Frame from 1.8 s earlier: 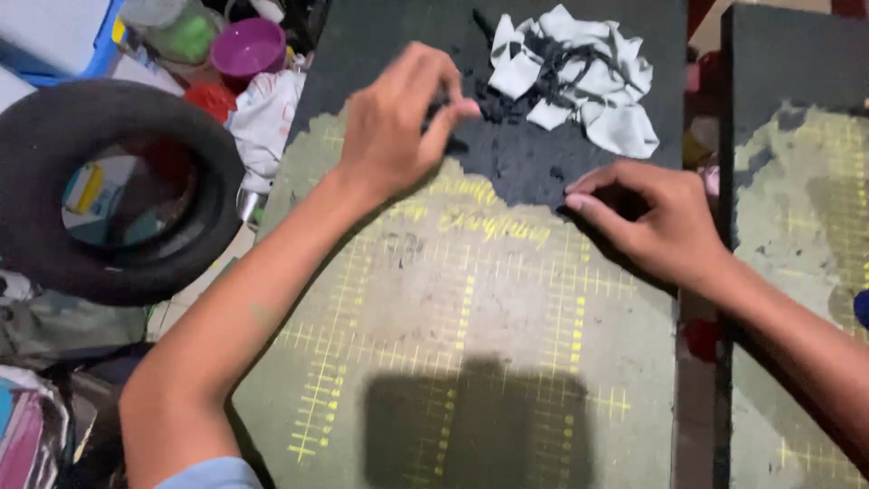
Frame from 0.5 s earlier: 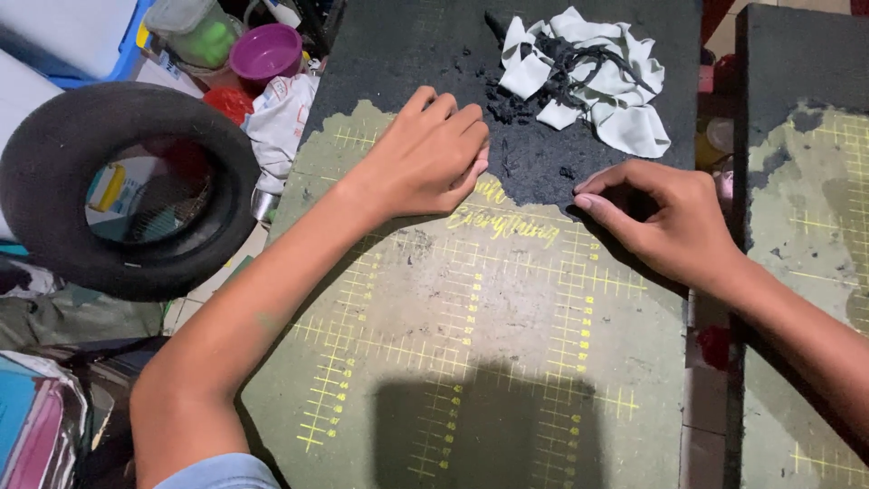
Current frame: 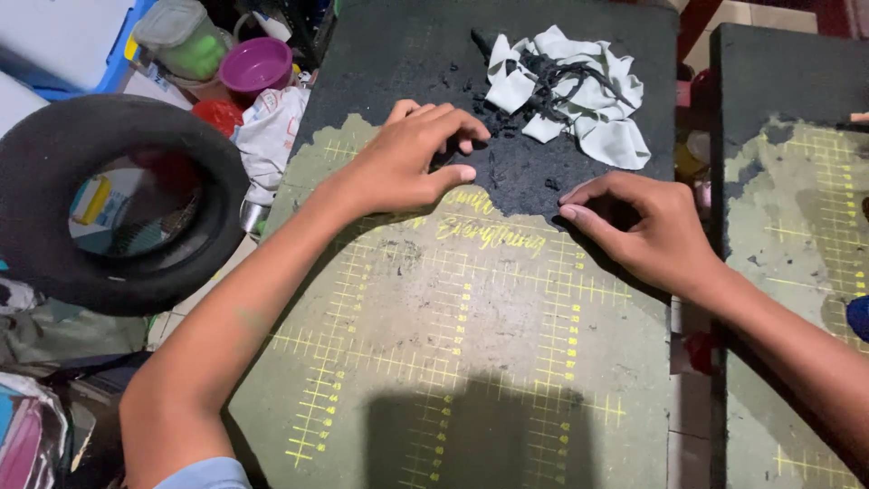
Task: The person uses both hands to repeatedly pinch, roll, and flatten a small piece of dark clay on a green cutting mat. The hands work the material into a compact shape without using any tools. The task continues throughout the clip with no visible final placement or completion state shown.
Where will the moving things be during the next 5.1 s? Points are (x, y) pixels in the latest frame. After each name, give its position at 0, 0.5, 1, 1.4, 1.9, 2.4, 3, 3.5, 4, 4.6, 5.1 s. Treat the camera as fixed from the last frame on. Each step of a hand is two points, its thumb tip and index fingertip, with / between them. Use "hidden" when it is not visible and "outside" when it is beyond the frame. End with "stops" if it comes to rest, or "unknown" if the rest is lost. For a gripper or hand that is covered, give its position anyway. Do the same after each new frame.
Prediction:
left hand: (473, 173)/(483, 143) (477, 198)/(471, 178) (479, 170)/(463, 167) (476, 161)/(458, 163) (483, 148)/(463, 158) (483, 140)/(492, 112) (492, 150)/(466, 156) (479, 158)/(471, 152) (446, 147)/(473, 150) (488, 162)/(476, 152) (476, 178)/(469, 172)

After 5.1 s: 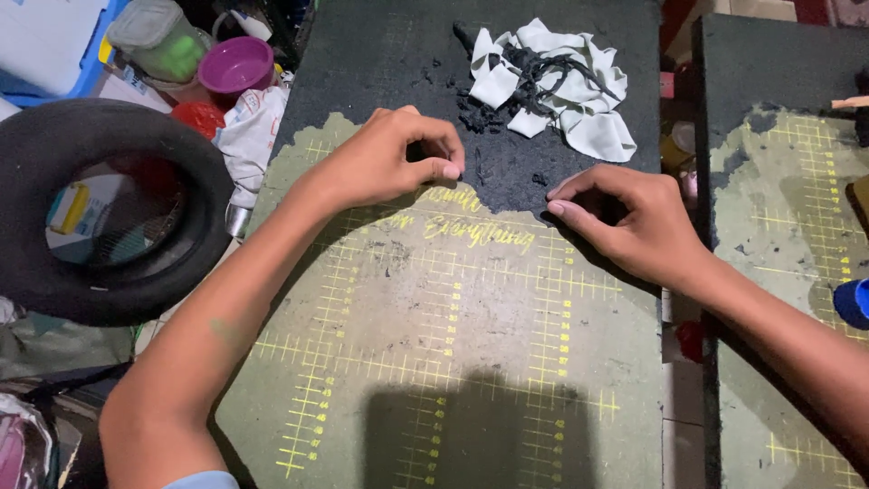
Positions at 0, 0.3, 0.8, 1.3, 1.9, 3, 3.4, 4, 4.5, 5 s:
left hand: (462, 175)/(455, 170) (462, 178)/(455, 180) (448, 169)/(442, 166) (449, 152)/(444, 153) (471, 154)/(443, 143) (461, 170)/(443, 164) (465, 155)/(448, 158) (458, 158)/(442, 160) (454, 154)/(445, 153) (408, 75)/(412, 78)

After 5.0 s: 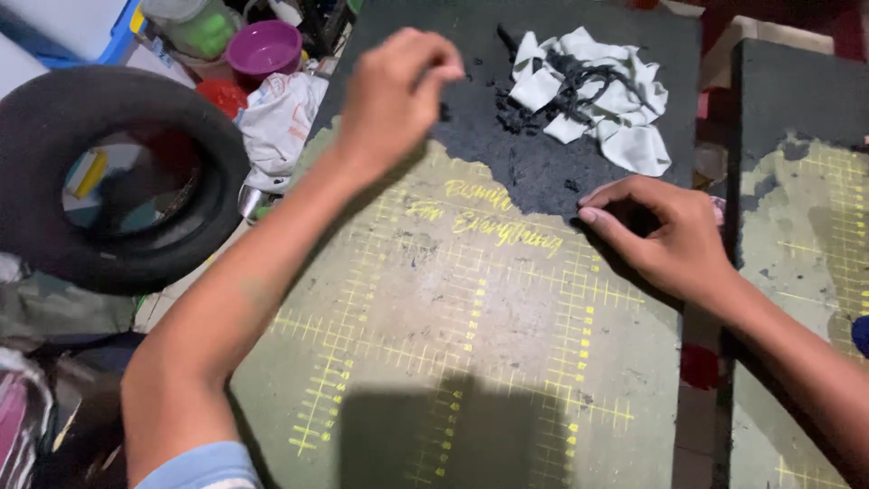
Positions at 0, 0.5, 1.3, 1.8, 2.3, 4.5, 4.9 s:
small piece of dark clay: (493, 165) (495, 166) (497, 166) (499, 154) hidden (477, 153) (483, 154)
left hand: (454, 67)/(458, 71) (489, 174)/(518, 135) (479, 166)/(486, 148) (478, 152)/(490, 144) (477, 113)/(509, 78) unknown
right hand: (584, 217)/(585, 208) (582, 212)/(585, 206) (582, 212)/(585, 208) (579, 222)/(570, 204) (591, 294)/(560, 222) (476, 166)/(499, 141) (483, 161)/(518, 149)

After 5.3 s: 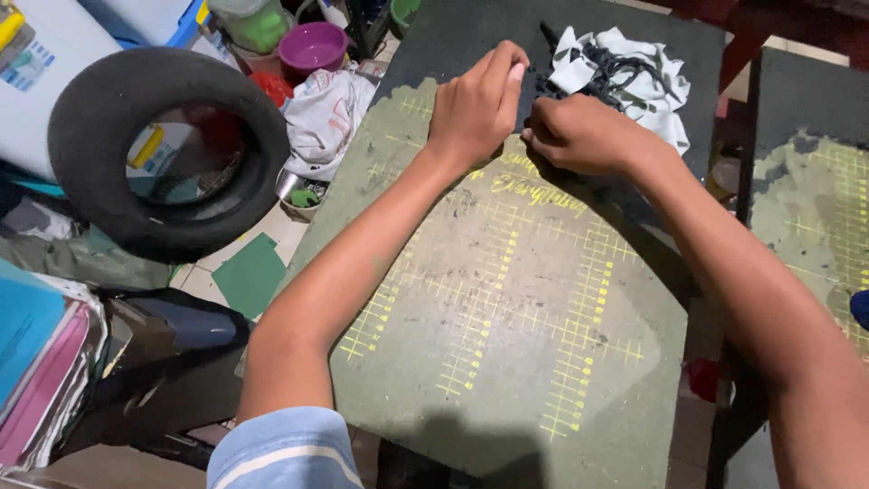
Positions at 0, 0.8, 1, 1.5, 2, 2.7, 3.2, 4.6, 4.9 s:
left hand: (518, 68)/(519, 71) (534, 74)/(521, 81) (532, 76)/(520, 81) (533, 73)/(512, 86) (533, 77)/(514, 87) (533, 80)/(511, 93) (533, 79)/(511, 94) (529, 73)/(511, 87) (530, 71)/(512, 87)
right hand: (527, 136)/(553, 138) (527, 138)/(548, 142) (536, 122)/(557, 132) (530, 144)/(542, 141) (530, 143)/(548, 135) (513, 137)/(531, 109) (526, 133)/(540, 122) (533, 128)/(543, 119) (534, 123)/(548, 123)

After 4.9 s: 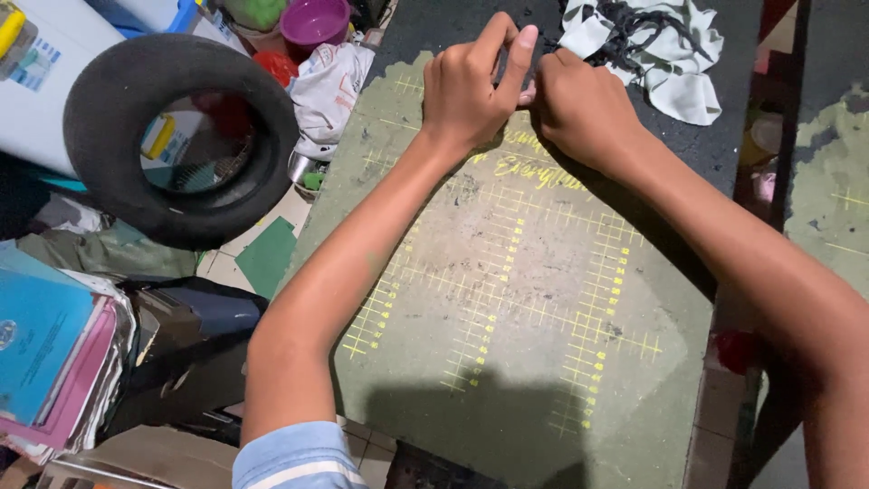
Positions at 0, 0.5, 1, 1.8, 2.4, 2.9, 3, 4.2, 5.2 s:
small piece of dark clay: hidden (526, 104) (524, 103) (520, 102) (511, 101) (511, 101) (510, 104) (493, 86) (493, 94)
left hand: (527, 42)/(509, 61) (528, 45)/(512, 61) (526, 42)/(509, 59) (507, 22)/(491, 59) (462, 1)/(485, 35) outside/(475, 33) outside/(475, 33) outside/(430, 27) outside/(446, 23)
right hand: (540, 96)/(556, 95) (521, 113)/(551, 108) (538, 104)/(548, 91) (516, 122)/(524, 96) (513, 85)/(530, 93) (511, 125)/(505, 90) (510, 121)/(508, 99) (502, 85)/(486, 78) (504, 82)/(500, 93)

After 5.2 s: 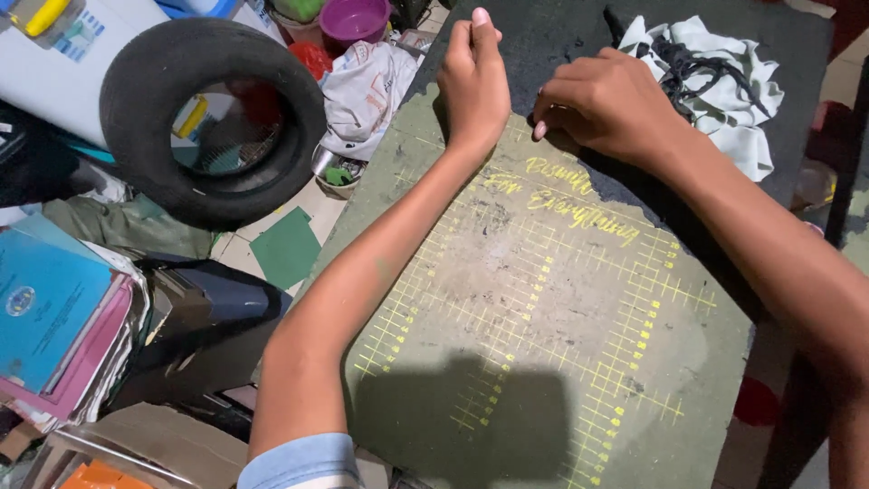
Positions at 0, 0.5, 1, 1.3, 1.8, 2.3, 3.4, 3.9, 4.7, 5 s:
small piece of dark clay: (536, 124) (519, 101) (542, 122) (534, 119) (534, 125) (540, 135) (535, 116) (529, 127) stops
right hand: (549, 113)/(544, 124) (518, 90)/(530, 94) (554, 134)/(542, 115) (555, 126)/(548, 128) (554, 118)/(557, 110) (551, 122)/(530, 97) (545, 124)/(531, 110) (541, 125)/(540, 127) (540, 135)/(529, 114) (537, 129)/(536, 125)

